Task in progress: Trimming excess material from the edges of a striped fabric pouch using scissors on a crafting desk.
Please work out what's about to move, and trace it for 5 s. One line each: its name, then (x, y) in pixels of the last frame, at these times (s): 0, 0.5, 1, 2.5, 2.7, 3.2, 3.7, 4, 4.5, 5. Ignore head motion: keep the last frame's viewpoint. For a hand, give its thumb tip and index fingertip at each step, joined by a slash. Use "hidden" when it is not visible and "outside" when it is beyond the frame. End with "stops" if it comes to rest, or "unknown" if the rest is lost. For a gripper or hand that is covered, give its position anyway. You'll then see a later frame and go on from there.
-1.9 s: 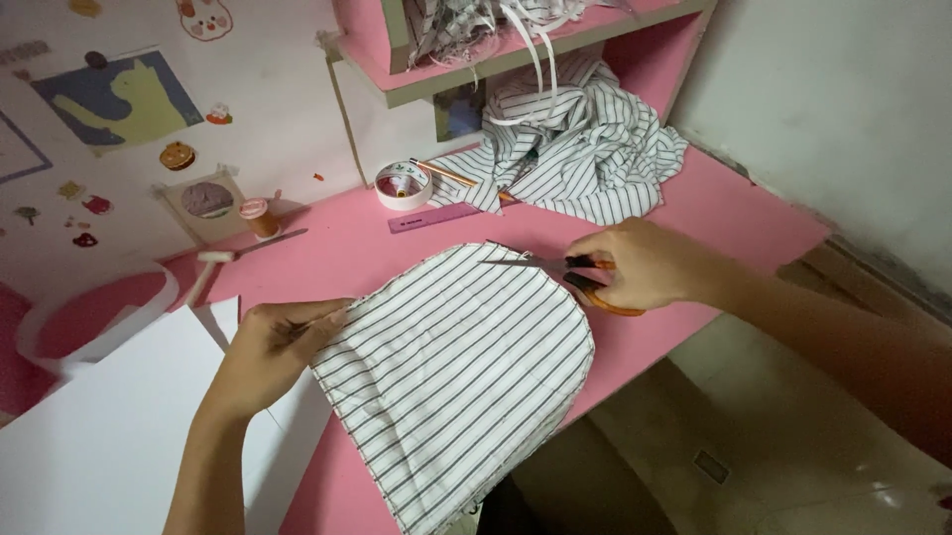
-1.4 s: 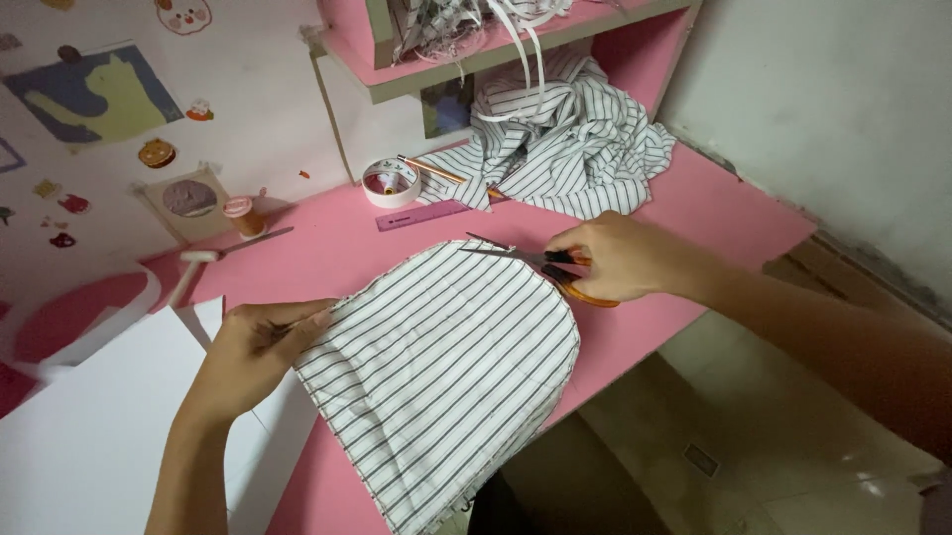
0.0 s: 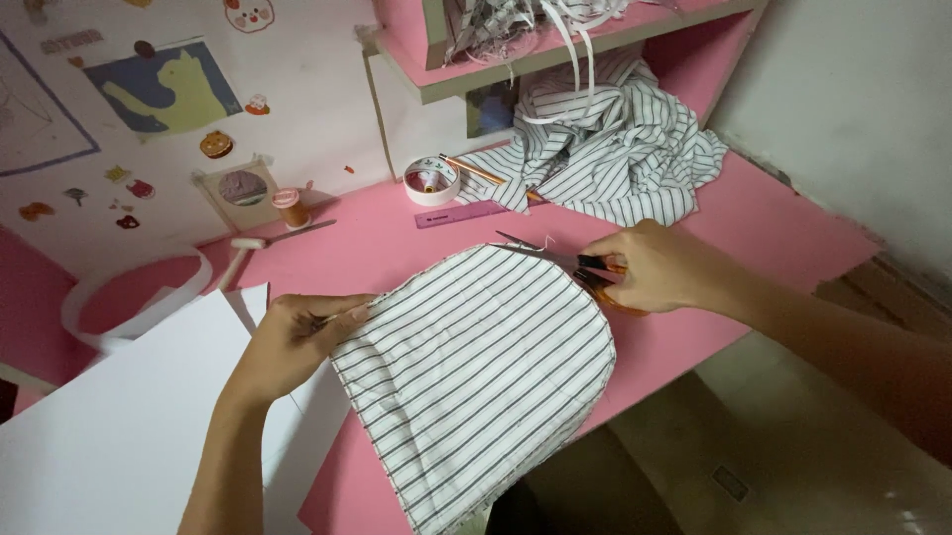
orange-handled scissors: (576, 266) (571, 269) (614, 234) (571, 270) (565, 266) (567, 273) (570, 271) (569, 269) (569, 276) (564, 277)
right hand: (611, 301)/(583, 262) (595, 302)/(565, 268) (604, 278)/(610, 261) (595, 306)/(571, 274) (587, 298)/(568, 273) (577, 303)/(561, 290) (583, 299)/(567, 288) (587, 298)/(569, 283) (560, 301)/(553, 288) (562, 302)/(560, 296)

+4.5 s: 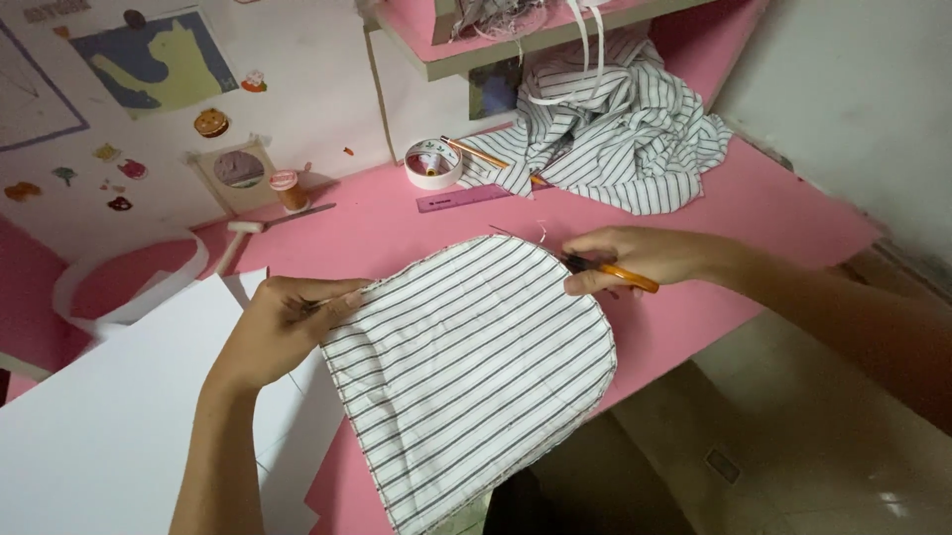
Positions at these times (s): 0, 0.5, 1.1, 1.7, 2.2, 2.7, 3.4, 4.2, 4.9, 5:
white striped fabric pouch: (464, 369) (463, 370) (460, 367) (459, 369) (457, 368) (454, 378) (453, 384) (452, 385) (451, 388) (445, 379)
orange-handled scissors: (573, 262) (568, 262) (577, 261) (565, 253) (568, 252) (559, 256) (552, 260) (574, 232) (520, 246) (533, 243)
left hand: (354, 309)/(374, 285) (349, 310)/(369, 287) (352, 305)/(372, 280) (349, 309)/(370, 284) (352, 307)/(371, 283) (347, 312)/(373, 292) (346, 313)/(367, 291) (328, 276)/(350, 293) (344, 314)/(351, 292) (343, 293)/(350, 270)
right hand: (564, 287)/(556, 273) (565, 288)/(563, 282) (569, 292)/(565, 276) (558, 283)/(552, 264) (565, 289)/(561, 263) (546, 292)/(558, 274) (548, 309)/(559, 279) (576, 272)/(575, 246) (534, 288)/(514, 252) (541, 292)/(526, 264)

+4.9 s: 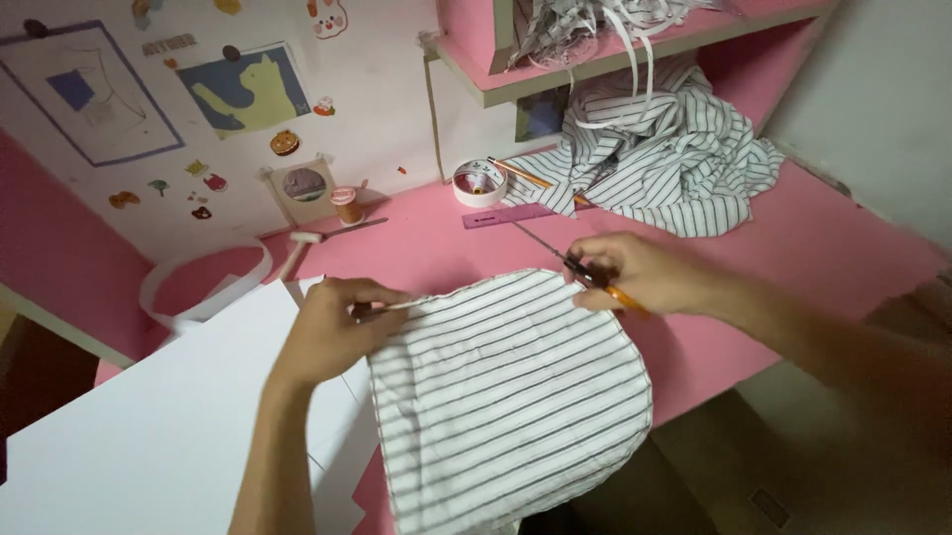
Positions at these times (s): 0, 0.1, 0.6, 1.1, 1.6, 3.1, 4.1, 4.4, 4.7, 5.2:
white striped fabric pouch: (503, 398) (497, 389) (483, 396) (487, 399) (499, 401) (496, 412) (521, 392) (514, 402) (513, 412) (477, 221)
orange-handled scissors: (573, 265) (585, 261) (608, 283) (595, 283) (570, 280) (530, 260) (547, 253) (550, 232) (571, 223) (590, 217)
left hand: (405, 322)/(412, 301) (404, 302)/(411, 280) (390, 276)/(390, 281) (390, 278)/(392, 287) (401, 281)/(404, 281) (433, 314)/(433, 285) (422, 275)/(430, 275) (409, 270)/(409, 274) (395, 288)/(379, 278) (426, 274)/(449, 307)
right hand: (586, 305)/(566, 270) (593, 310)/(578, 282) (626, 325)/(604, 293) (621, 315)/(590, 293) (603, 306)/(567, 283) (538, 297)/(521, 265) (538, 290)/(531, 254) (536, 284)/(531, 236) (556, 293)/(540, 265) (573, 261)/(518, 196)

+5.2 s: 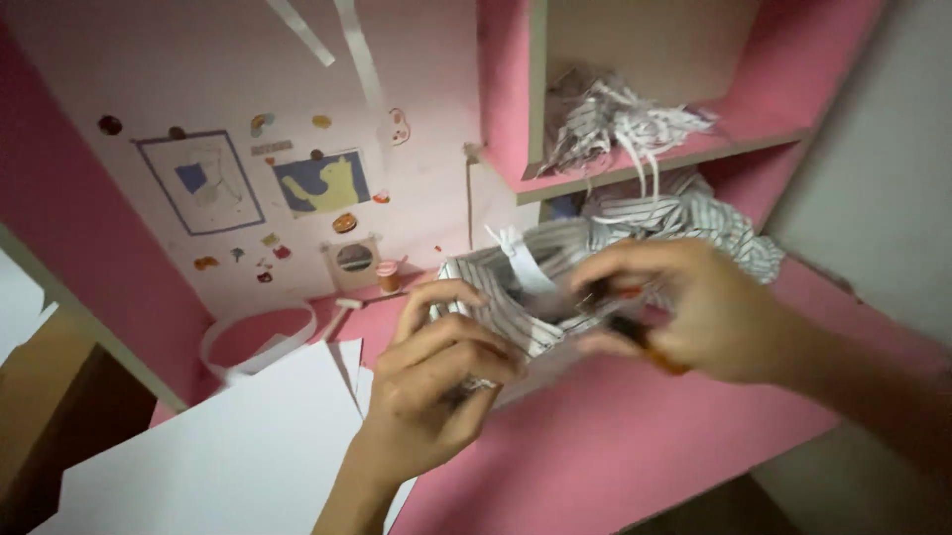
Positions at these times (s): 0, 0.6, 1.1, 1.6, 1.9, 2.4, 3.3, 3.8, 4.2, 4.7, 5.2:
white striped fabric pouch: (528, 315) (585, 351) (618, 379) (608, 401) (601, 394) (559, 384) (575, 395) (583, 403) (576, 405) (579, 408) (571, 406)
orange-handled scissors: (613, 315) (627, 235) (640, 245) (628, 254) (635, 237) (624, 313) (619, 319) (616, 327) (615, 327) (606, 327) (602, 323)
left hand: (491, 354)/(509, 380) (565, 295)/(536, 226) (557, 287)/(554, 261) (553, 293)/(549, 291) (541, 289)/(535, 287) (500, 292)/(499, 288) (509, 290)/(498, 282) (515, 302)/(499, 291) (513, 301)/(494, 291) (512, 300)/(492, 283) (509, 307)/(485, 276)
right hand: (600, 349)/(558, 296) (590, 285)/(620, 234) (595, 286)/(627, 249) (594, 303)/(598, 274) (595, 305)/(607, 263) (630, 386)/(619, 296) (609, 384)/(641, 334) (606, 405)/(642, 352) (607, 400)/(631, 346) (599, 405)/(596, 323) (595, 394)/(594, 325)

